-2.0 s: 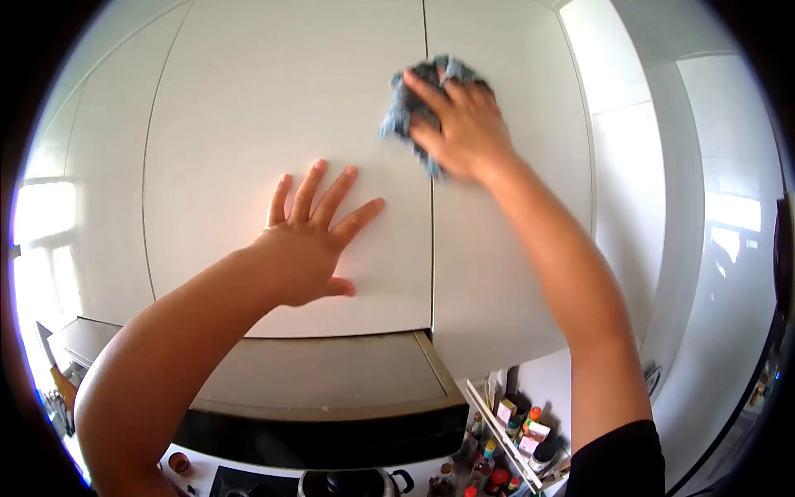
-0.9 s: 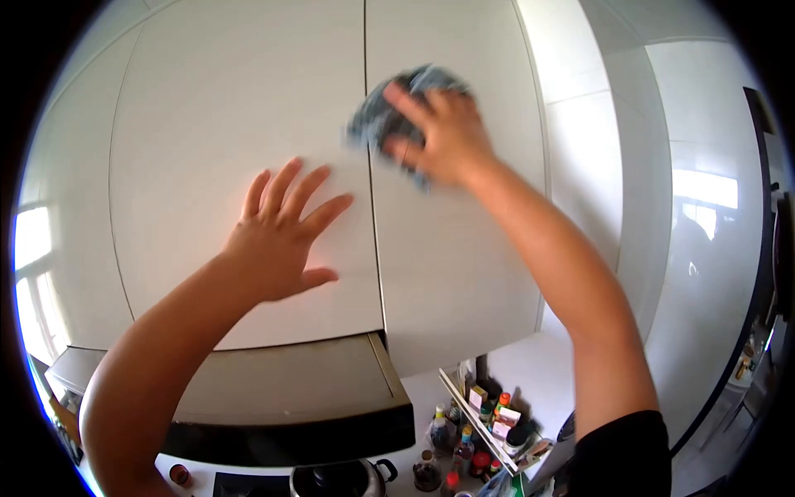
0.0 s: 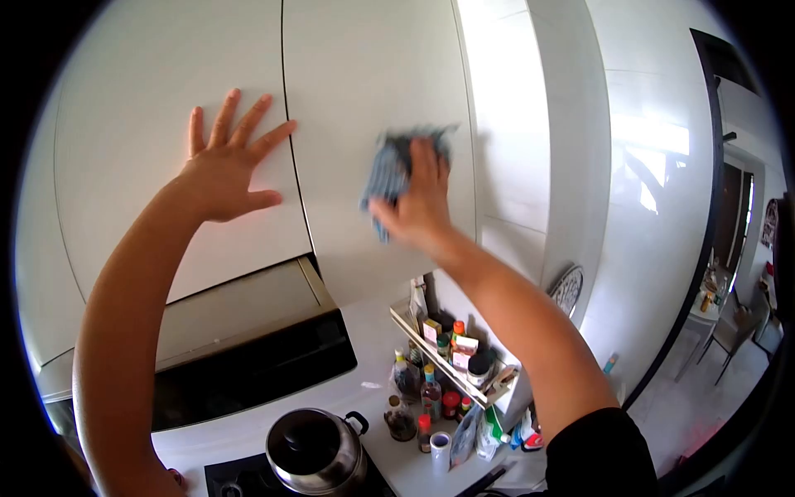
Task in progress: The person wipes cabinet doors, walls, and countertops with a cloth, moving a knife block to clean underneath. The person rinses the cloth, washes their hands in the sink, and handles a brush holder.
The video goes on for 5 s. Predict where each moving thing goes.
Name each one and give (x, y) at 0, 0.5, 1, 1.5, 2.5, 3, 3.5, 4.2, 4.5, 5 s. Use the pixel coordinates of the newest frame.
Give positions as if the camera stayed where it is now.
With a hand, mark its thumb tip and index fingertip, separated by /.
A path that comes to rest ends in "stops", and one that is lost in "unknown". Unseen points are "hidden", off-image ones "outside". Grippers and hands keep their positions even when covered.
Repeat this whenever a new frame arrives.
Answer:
blue and white striped cloth: (400, 171) (507, 156) (494, 39) outside (388, 414) hidden hidden hidden hidden hidden
left hand: (265, 199)/(284, 125) (264, 200)/(279, 127) (256, 211)/(279, 126) (250, 205)/(274, 129) unknown
right hand: (373, 199)/(399, 154) (499, 193)/(492, 143) (492, 82)/(479, 36) outside (411, 386)/(382, 386) unknown

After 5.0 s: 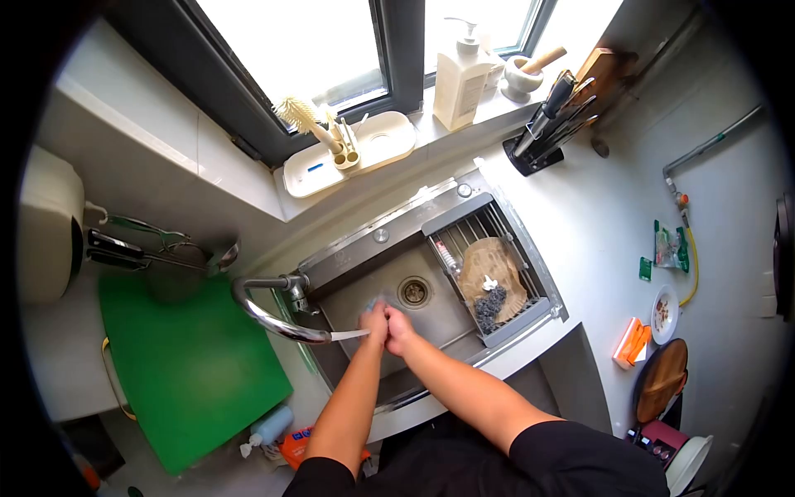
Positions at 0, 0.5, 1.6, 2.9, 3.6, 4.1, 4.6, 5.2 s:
blue and white striped cloth: (375, 307) hidden hidden hidden (369, 320) (373, 329) (381, 336) hidden
left hand: (378, 301)/(376, 311) (346, 326)/(359, 319) (364, 309)/(369, 310) (376, 307)/(371, 307) (317, 300)/(324, 296) (371, 326)/(368, 321) (374, 332)/(382, 329) (376, 321)/(384, 337)
right hand: (380, 305)/(371, 307) (345, 315)/(354, 316) (367, 309)/(357, 315) (369, 305)/(359, 314) (365, 305)/(363, 307) (382, 313)/(376, 325) (398, 312)/(398, 315) (396, 329)/(384, 324)

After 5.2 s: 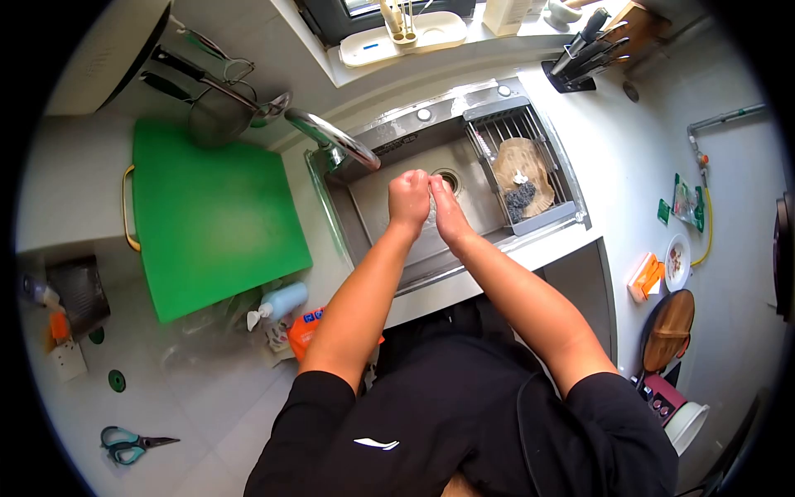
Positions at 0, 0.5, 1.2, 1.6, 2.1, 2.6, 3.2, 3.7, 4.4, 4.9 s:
blue and white striped cloth: hidden hidden (479, 221) (599, 202) (646, 192) (647, 186) (653, 181) (668, 179) (696, 219) hidden
left hand: (420, 169)/(425, 187) (467, 88)/(474, 125) (480, 218)/(485, 205) (579, 194)/(579, 185) (652, 163)/(648, 156) (641, 186)/(625, 175) (657, 168)/(652, 164) (683, 225)/(682, 213) (614, 193)/(612, 186) (599, 157)/(597, 157)
right hand: (438, 179)/(423, 181) (486, 105)/(431, 95) (510, 229)/(507, 209) (619, 194)/(609, 194) (632, 187)/(623, 178) (656, 187)/(662, 187) (657, 186)/(665, 171) (648, 163)/(641, 153) (694, 199)/(693, 204) unknown

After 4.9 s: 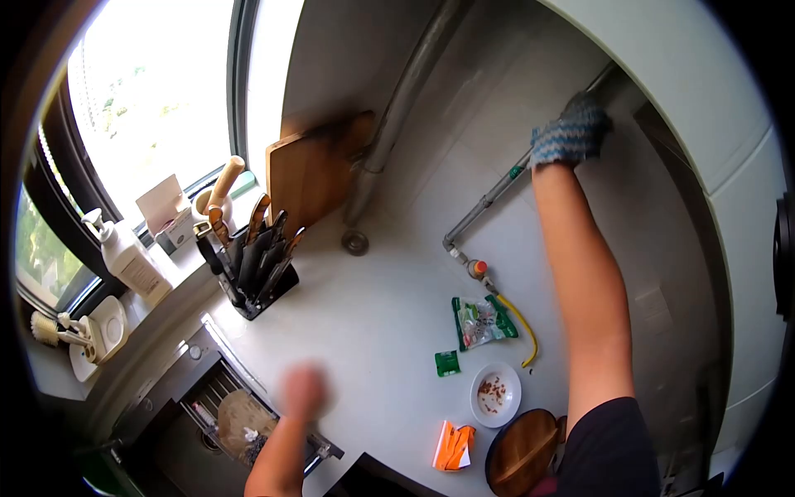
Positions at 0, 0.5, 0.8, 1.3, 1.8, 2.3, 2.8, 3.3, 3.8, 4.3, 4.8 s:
blue and white striped cloth: (570, 137) (445, 100) (425, 167) (493, 50) (527, 148) (611, 247) (593, 269) (613, 253) (632, 237) (648, 223) (687, 272)
left hand: (317, 378)/(316, 378) (318, 376)/(318, 379) (317, 383)/(314, 381) (316, 381)/(314, 378) (332, 368)/(330, 363) (610, 228)/(605, 223) (623, 229)/(631, 223) (646, 235)/(653, 224) (653, 247)/(663, 232) (639, 229)/(656, 211) (662, 264)/(680, 245)
right hand: (560, 117)/(580, 101) (441, 80)/(454, 50) (423, 170)/(418, 133) (492, 51)/(520, 22) (549, 142)/(571, 113) (640, 226)/(616, 211) (609, 259)/(607, 248) (643, 246)/(649, 232) (658, 246)/(672, 229) (641, 227)/(664, 212) (659, 257)/(686, 246)

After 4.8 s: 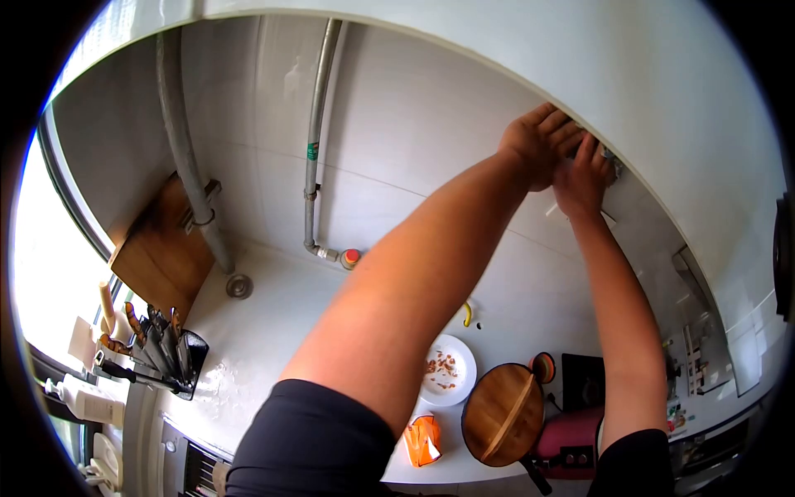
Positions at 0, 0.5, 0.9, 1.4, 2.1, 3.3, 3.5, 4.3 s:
blue and white striped cloth: (601, 157) (462, 131) (455, 147) (413, 197) (463, 238) hidden hidden hidden
left hand: (556, 161)/(573, 127) (430, 177)/(437, 133) (427, 186)/(429, 148) (403, 221)/(393, 185) (450, 264)/(449, 235) (581, 238)/(580, 219) (555, 232)/(564, 205) (620, 244)/(631, 224)
right hand: (554, 152)/(585, 124) (427, 178)/(449, 140) (429, 186)/(449, 156) (405, 228)/(416, 206) (451, 268)/(464, 244) (559, 237)/(571, 222) (544, 230)/(569, 209) (625, 221)/(641, 217)

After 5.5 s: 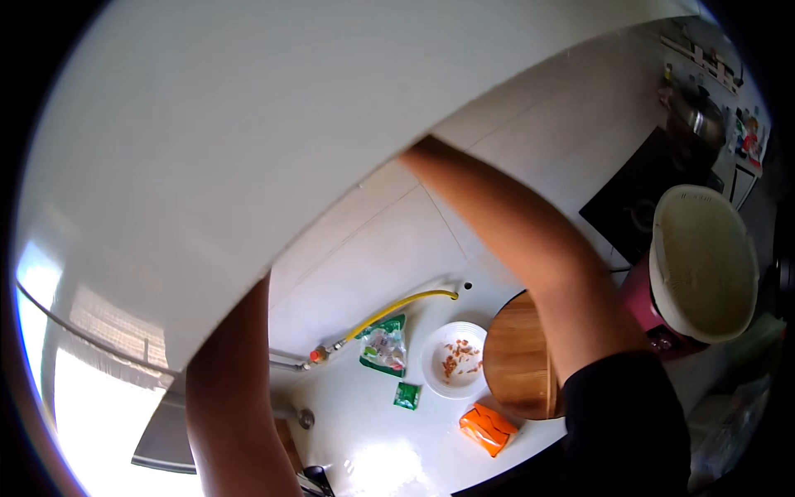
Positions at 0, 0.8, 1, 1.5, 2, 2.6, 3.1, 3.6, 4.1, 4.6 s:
blue and white striped cloth: hidden (510, 140) (401, 199) (219, 241) (230, 288) (353, 246) (358, 230) (339, 279) (283, 337) (326, 340)
left hand: (322, 170)/(315, 118) (312, 185)/(298, 145) (296, 302)/(273, 276) (394, 432)/(376, 423) (392, 428)/(366, 420) (242, 307)/(219, 285) (248, 306)/(224, 284) (332, 358)/(311, 339) (374, 398)/(350, 386) (386, 422)/(362, 411)
right hand: (345, 117)/(366, 73) (460, 128)/(498, 121) (361, 219)/(388, 188) (234, 264)/(205, 243) (249, 297)/(220, 290) (368, 259)/(348, 253) (373, 248)/(356, 235) (352, 287)/(335, 278) (298, 334)/(286, 331) (340, 334)/(332, 330)

